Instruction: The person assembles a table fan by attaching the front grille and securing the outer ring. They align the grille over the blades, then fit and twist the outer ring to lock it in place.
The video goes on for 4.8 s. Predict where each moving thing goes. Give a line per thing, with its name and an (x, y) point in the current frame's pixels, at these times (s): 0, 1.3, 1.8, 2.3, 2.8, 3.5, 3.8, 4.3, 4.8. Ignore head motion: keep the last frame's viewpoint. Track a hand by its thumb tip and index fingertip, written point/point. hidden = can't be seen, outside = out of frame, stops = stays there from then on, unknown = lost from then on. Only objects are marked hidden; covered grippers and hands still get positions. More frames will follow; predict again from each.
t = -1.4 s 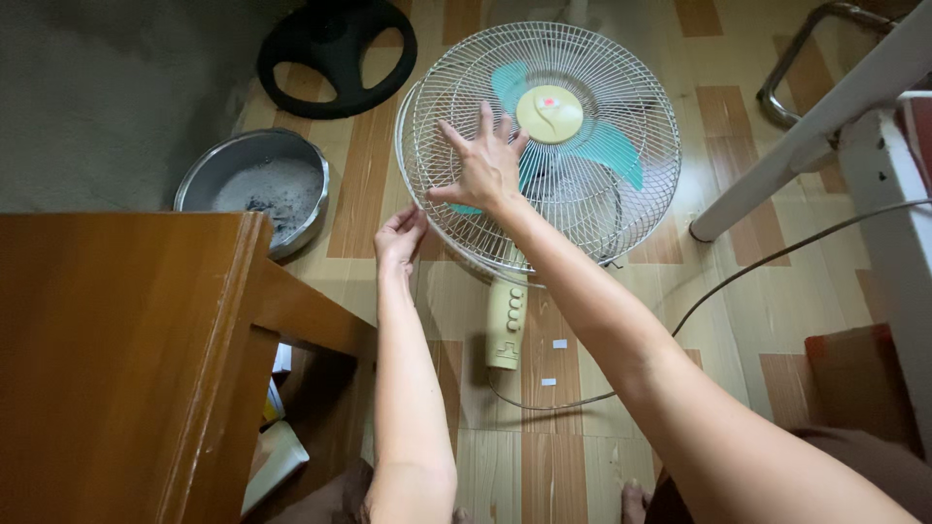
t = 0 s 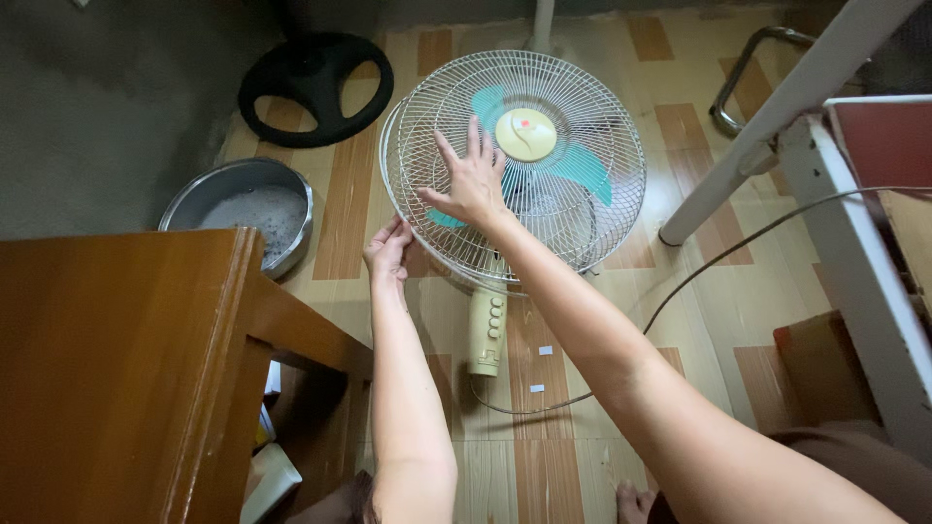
table fan with white wire grille and teal blades: (517, 175) (509, 179) (503, 175) (500, 178) stops
thin white outer ring: (508, 179) (505, 178) (500, 176) stops
left hand: (409, 223)/(404, 214) (409, 232)/(404, 221) (404, 230)/(400, 221) (402, 237)/(398, 228) (403, 250)/(396, 241) (406, 244)/(400, 236) (407, 239)/(403, 231) stops
right hand: (418, 195)/(436, 128) (602, 249)/(605, 244) (599, 244)/(598, 241) (589, 239)/(597, 231) (555, 246)/(565, 243) (557, 257)/(557, 259) (557, 256)/(558, 257) (555, 251)/(558, 252) (546, 253)/(559, 255)

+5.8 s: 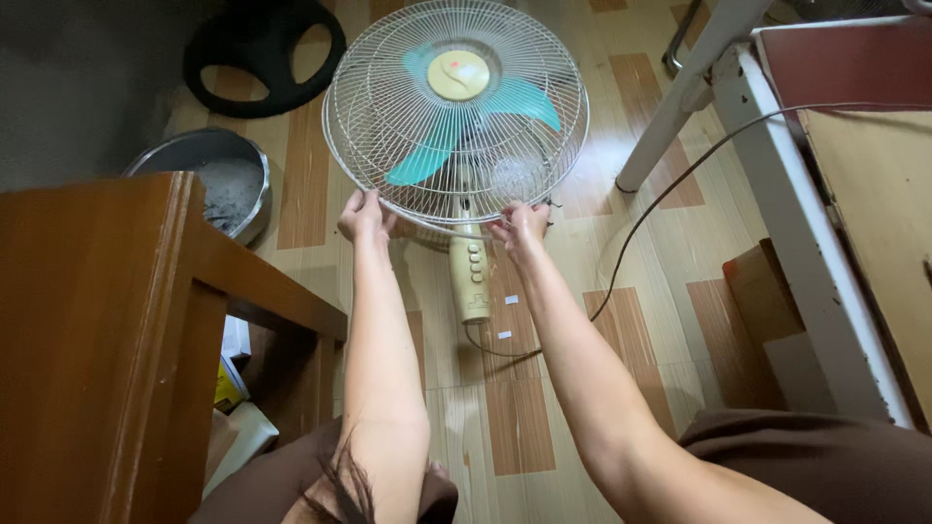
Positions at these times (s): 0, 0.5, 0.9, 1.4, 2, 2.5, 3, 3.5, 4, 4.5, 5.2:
table fan with white wire grille and teal blades: (457, 127) (454, 126) (455, 126) (453, 123) (456, 128) (454, 121) (449, 118) (457, 117) (454, 110) (464, 111) (476, 108)
thin white outer ring: (456, 125) (453, 126) (455, 124) (452, 121) (456, 125) (453, 117) (448, 114) (455, 111) (452, 107) (462, 110) (471, 112)
left hand: (373, 190)/(369, 187) (374, 191)/(379, 190) (389, 205)/(389, 200) (387, 212)/(384, 210) (387, 203)/(386, 204) (386, 207)/(389, 211) (392, 209)/(364, 194) (400, 204)/(359, 186) (403, 198)/(365, 173) (373, 166)/(364, 172) (379, 163)/(376, 160)
right hand: (508, 208)/(524, 204) (503, 205)/(523, 202) (504, 203)/(524, 199) (501, 199)/(519, 191) (501, 207)/(518, 201) (506, 191)/(513, 189) (529, 182)/(535, 173) (551, 155)/(552, 143) (553, 147)/(553, 144) (560, 158)/(578, 137) (408, 177)/(414, 117)

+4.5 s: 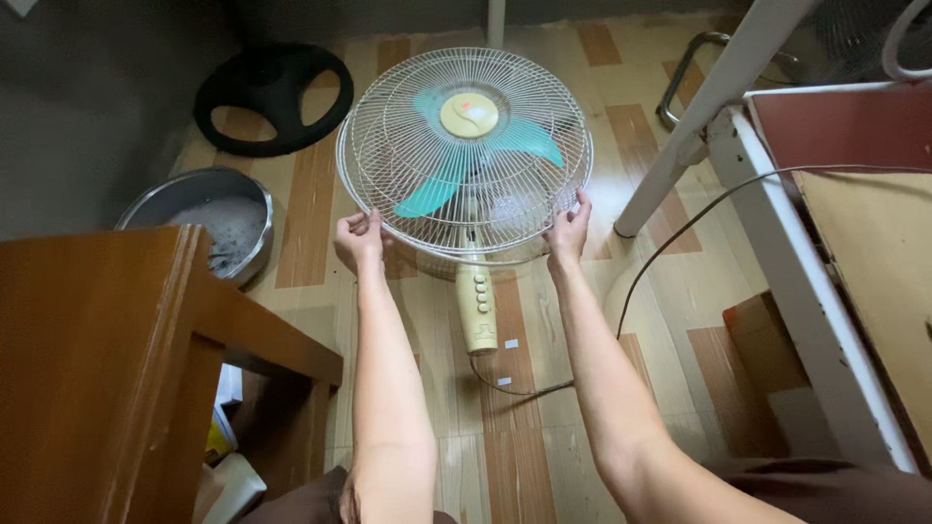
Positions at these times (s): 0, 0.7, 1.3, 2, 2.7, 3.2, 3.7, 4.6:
left hand: (376, 212)/(367, 217) (381, 208)/(379, 205) (379, 209)/(356, 191) (359, 218)/(357, 214) (392, 242)/(392, 234) (400, 252)/(399, 248) (407, 263)/(399, 260) (400, 242)/(373, 220)
right hand: (559, 208)/(576, 188) (411, 225)/(419, 169) (411, 243)/(398, 171) (396, 244)/(376, 174) (393, 241)/(386, 189) (409, 221)/(401, 193) (432, 226)/(417, 212) (530, 210)/(538, 203)

